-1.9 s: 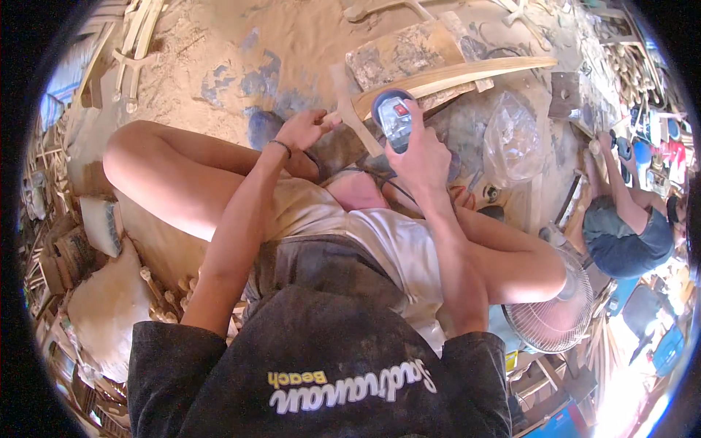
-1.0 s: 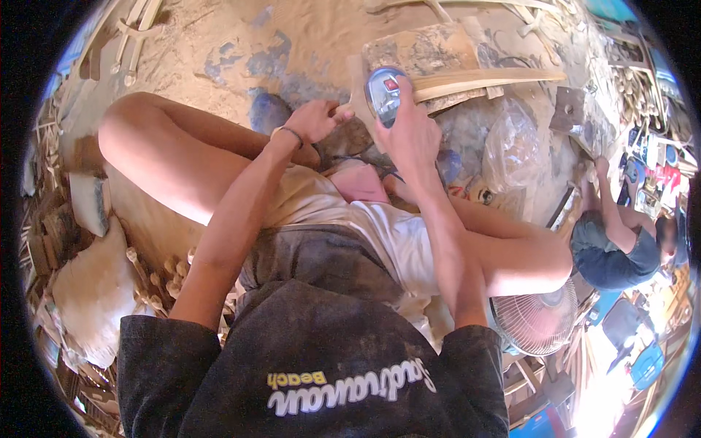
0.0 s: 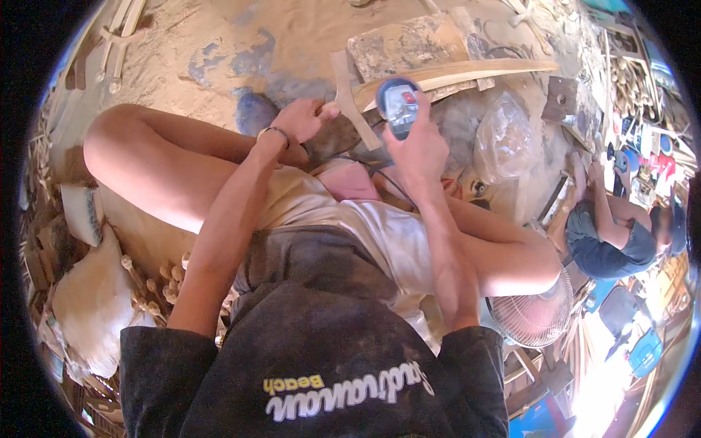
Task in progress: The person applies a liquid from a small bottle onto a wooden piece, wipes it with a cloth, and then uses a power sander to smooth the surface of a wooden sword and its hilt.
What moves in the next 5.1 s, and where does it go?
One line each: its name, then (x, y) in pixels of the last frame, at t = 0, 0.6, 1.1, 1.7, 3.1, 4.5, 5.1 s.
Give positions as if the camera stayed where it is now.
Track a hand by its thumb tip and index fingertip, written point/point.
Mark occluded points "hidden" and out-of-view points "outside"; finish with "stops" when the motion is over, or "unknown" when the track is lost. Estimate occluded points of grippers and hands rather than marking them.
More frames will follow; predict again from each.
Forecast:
long wooden sword with crossguard: (438, 76) (431, 79) (438, 74) (437, 77) (424, 74) (405, 70) (392, 77)
blue and grey power sander: (400, 106) (440, 88) (393, 92) (413, 96) (461, 89) (370, 72) (482, 80)
left hand: (338, 110)/(319, 115) (337, 113)/(315, 118) (337, 109)/(320, 112) (336, 110)/(316, 115) (326, 99)/(304, 106) (271, 104)/(259, 104) (264, 114)/(263, 104)
right hand: (388, 129)/(420, 96) (426, 101)/(464, 90) (383, 110)/(422, 87) (403, 112)/(440, 96) (445, 100)/(481, 100) (363, 90)/(400, 70) (472, 89)/(504, 97)

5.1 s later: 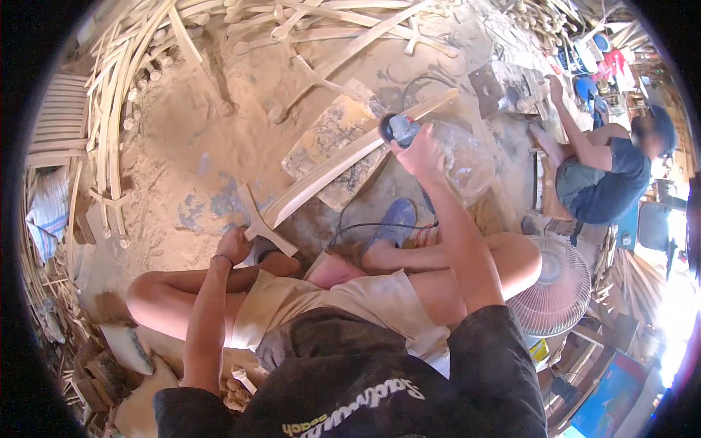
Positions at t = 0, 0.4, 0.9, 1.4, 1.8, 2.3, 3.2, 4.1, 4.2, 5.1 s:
long wooden sword with crossguard: (337, 166) (324, 168) (323, 170) (319, 156) (305, 167) (311, 172) (347, 150) stops
blue and grey power sander: (401, 130) (359, 150) (383, 135) (397, 130) (331, 154) (428, 123) (354, 176) (300, 205) (297, 202) (303, 198)
left hand: (253, 241)/(250, 232) (232, 246)/(231, 243) (220, 253)/(217, 255) (211, 242)/(207, 244) (203, 248)/(202, 246) (204, 251)/(201, 253) (276, 219)/(271, 227) stops
right hand: (396, 144)/(428, 132) (355, 164)/(384, 146) (380, 151)/(408, 137) (389, 141)/(419, 134) (333, 173)/(354, 154) (420, 132)/(450, 129) (353, 194)/(370, 158) (301, 225)/(311, 187) (298, 223)/(307, 183) (307, 217)/(319, 178)

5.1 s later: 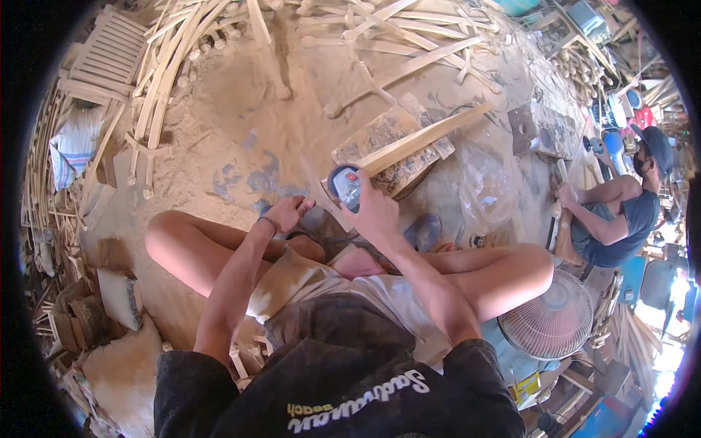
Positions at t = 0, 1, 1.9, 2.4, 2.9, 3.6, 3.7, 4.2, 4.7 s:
long wooden sword with crossguard: (394, 152) (386, 158) (386, 159) (385, 153) (358, 170) (363, 164) (358, 165) (331, 167) (331, 169)
blue and grey power sander: (347, 187) (433, 150) (421, 144) (428, 140) (376, 162) (463, 138) (441, 141) (410, 144) (460, 132)
left hand: (313, 202)/(302, 211) (311, 205)/(299, 215) (308, 207)/(297, 214) (302, 201)/(290, 207) (270, 215)/(258, 230) (271, 206)/(251, 225) (264, 205)/(245, 224) (232, 212)/(219, 230) (230, 213)/(216, 231)
right hand: (347, 205)/(366, 172) (423, 161)/(450, 150) (416, 158)/(443, 141) (419, 150)/(446, 144) (375, 180)/(399, 161) (452, 146)/(480, 144) (433, 154)/(461, 148) (403, 161)/(431, 150) (450, 141)/(477, 140)

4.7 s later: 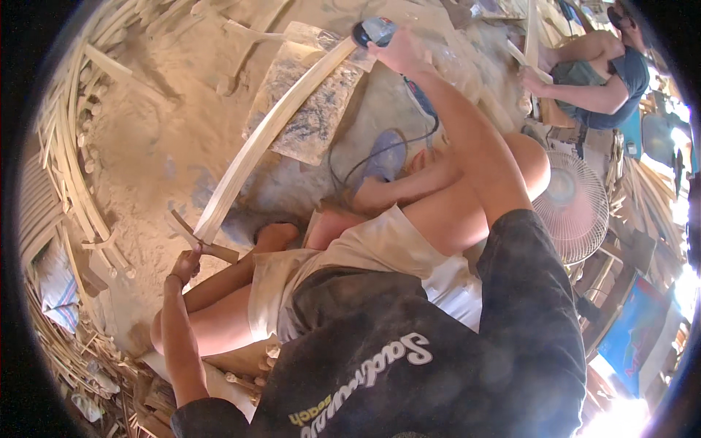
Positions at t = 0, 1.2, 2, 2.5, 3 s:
long wooden sword with crossguard: (263, 137) (295, 105) (290, 105) (293, 105) (288, 112)
blue and grey power sander: (376, 32) (266, 164) (251, 185) (249, 187) (283, 143)
left hand: (198, 243)/(198, 264) (247, 193)/(235, 190) (244, 194)/(235, 187) (245, 195)/(238, 185) (248, 196)/(239, 193)
right hand: (368, 47)/(401, 31) (281, 185)/(267, 137) (266, 207)/(243, 170) (267, 207)/(246, 172) (293, 163)/(284, 118)

